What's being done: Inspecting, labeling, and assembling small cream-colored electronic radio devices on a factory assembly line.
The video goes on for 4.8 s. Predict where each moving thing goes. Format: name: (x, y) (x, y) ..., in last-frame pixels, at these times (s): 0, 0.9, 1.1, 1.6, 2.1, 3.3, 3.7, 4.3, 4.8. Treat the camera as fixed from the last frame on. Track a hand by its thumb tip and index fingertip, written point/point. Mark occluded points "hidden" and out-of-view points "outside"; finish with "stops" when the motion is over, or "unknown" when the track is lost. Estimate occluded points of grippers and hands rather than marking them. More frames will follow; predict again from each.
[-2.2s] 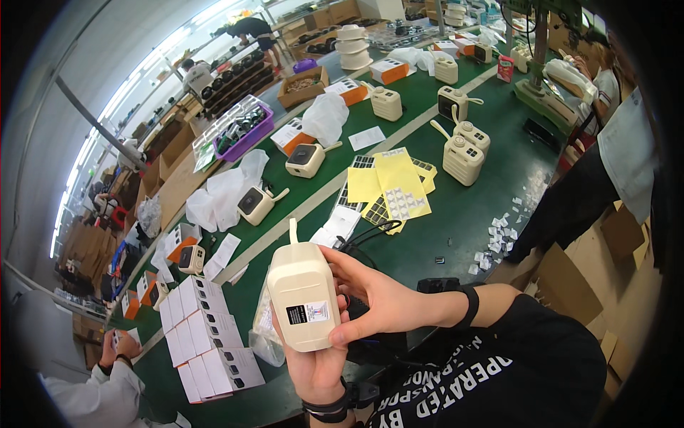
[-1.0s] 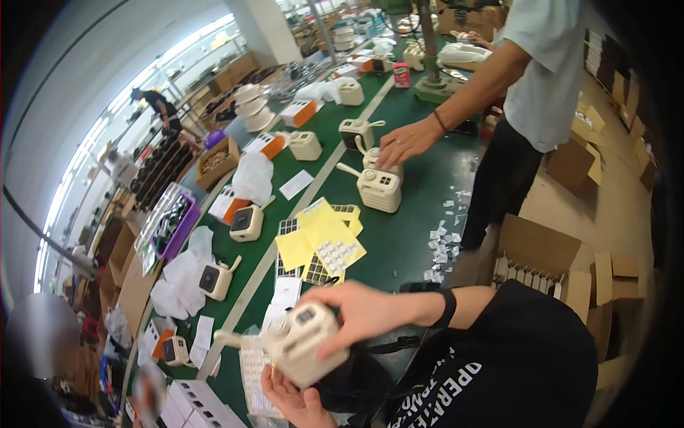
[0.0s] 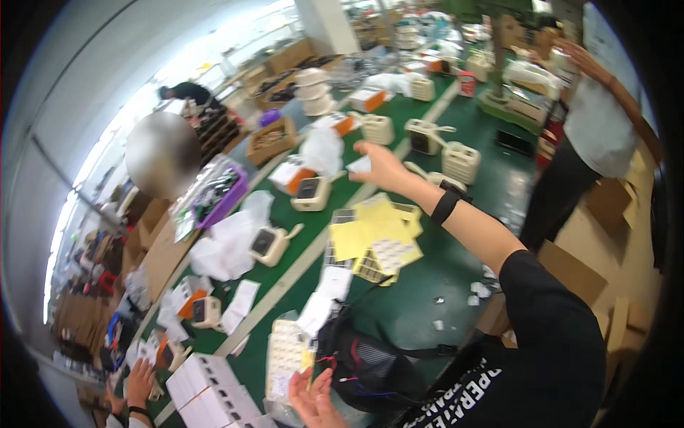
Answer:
cream radio with strap: (311, 194) (321, 255) (370, 379) (369, 404) (367, 383) (404, 394) (345, 290) (391, 156) (391, 156)
cream radio with strap: (269, 245) (269, 245) (269, 245) (269, 245) (269, 245) (269, 245) (269, 245) (320, 195) (302, 188)
left hand: (317, 391)/(295, 373) (319, 406)/(263, 388) (394, 406)/(320, 386) (327, 410)/(313, 373) (295, 380)/(326, 351) (345, 409)/(324, 367) (333, 399)/(298, 366) (289, 422)/(276, 397) (284, 422)/(272, 400)
right hand: (356, 178)/(362, 147) (355, 263)/(334, 210) (403, 371)/(369, 361) (409, 408)/(372, 334) (387, 415)/(357, 318) (398, 370)/(369, 322) (346, 268)/(340, 250) (320, 201)/(323, 166) (306, 213)/(308, 170)

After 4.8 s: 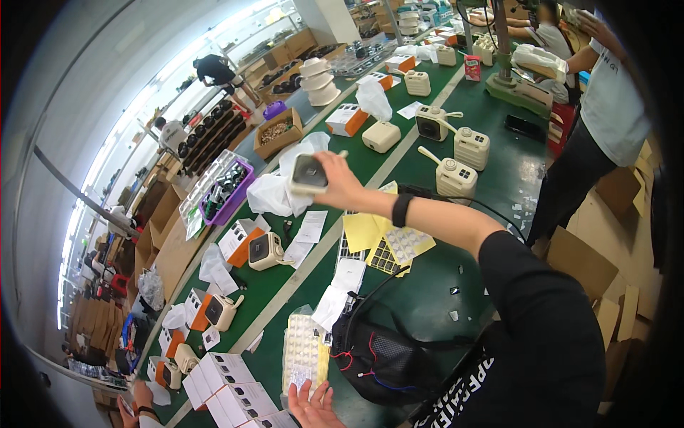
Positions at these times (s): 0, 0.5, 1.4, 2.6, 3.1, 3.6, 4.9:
cream radio with strap: (311, 174) (369, 377) (355, 369) (345, 374) (308, 384) (298, 400) (337, 406)
cream radio with strap: (265, 250) (265, 250) (265, 250) (265, 250) (265, 250) (297, 211) (327, 307)
left hand: (307, 406)/(294, 385) (410, 412)/(349, 399) (349, 420)/(304, 378) (378, 412)/(306, 409) (295, 424)/(272, 400) (307, 405)/(271, 409) outside/(289, 418)
right hand: (317, 198)/(316, 156) (413, 380)/(400, 399) (415, 385)/(383, 321) (409, 387)/(414, 387) (319, 236)/(311, 201) (317, 226)/(307, 191) outside

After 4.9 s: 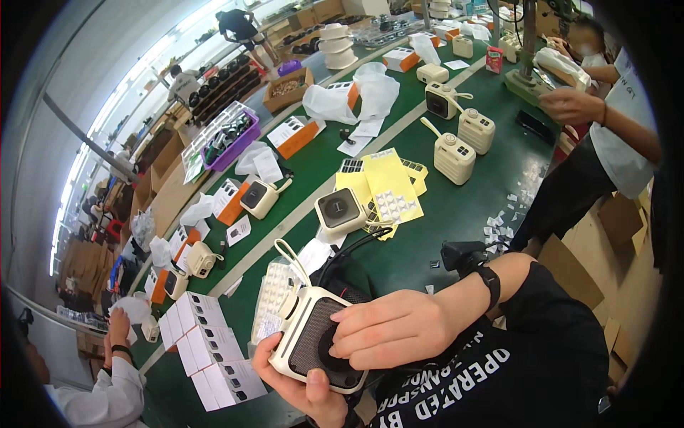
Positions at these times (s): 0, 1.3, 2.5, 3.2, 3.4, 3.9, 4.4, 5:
cream radio with strap: (318, 340) (308, 342) (299, 347) (295, 339) (290, 345) (214, 382) (245, 412) outside
left hand: (310, 371)/(269, 333) (296, 386)/(244, 351) (343, 373)/(281, 374) (336, 370)/(273, 362) (312, 376)/(252, 361) (226, 395)/(200, 396) (263, 426)/outside outside
right hand: (365, 361)/(356, 353) (348, 332)/(318, 259) (331, 339)/(298, 302) (326, 337)/(290, 298) (331, 339)/(298, 304) (461, 308)/(456, 303) (429, 379)/(427, 373) (410, 394)/(396, 389)

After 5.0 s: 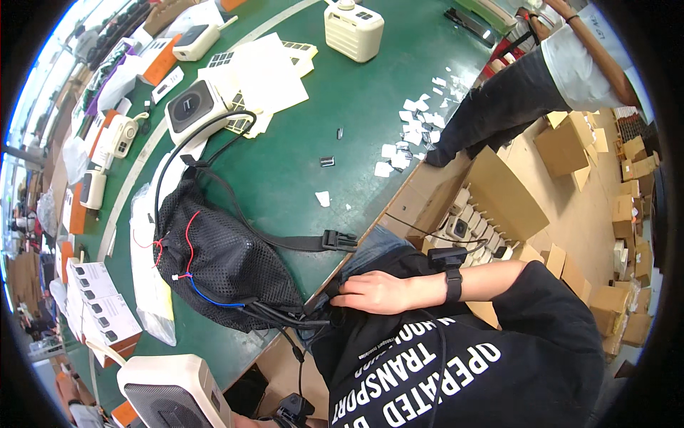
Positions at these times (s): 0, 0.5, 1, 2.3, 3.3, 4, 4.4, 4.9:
cream radio with strap: (174, 395) (178, 347) (133, 267) (99, 273) (109, 367) (114, 357) (120, 361) (105, 371)
cream radio with strap: (197, 42) (197, 42) (197, 42) (197, 42) (197, 42) (197, 42) (210, 25) (206, 224)
small black logo label: hidden (380, 267) (287, 52) (91, 301) (110, 399) hidden hidden hidden
left hand: (187, 415)/outside (164, 386)/(150, 356) (86, 329)/(78, 257) (75, 351)/(65, 272) (108, 421)/(76, 336) (108, 402)/(106, 374) (121, 386)/(116, 373) (100, 394)/(90, 360)
right hand: (355, 305)/(336, 300) (399, 259)/(379, 256) (343, 53)/(321, 25) (118, 292)/(115, 259) (130, 399)/(74, 339) (205, 43)/(229, 8) (224, 44)/(241, 13) (257, 245)/(224, 164)

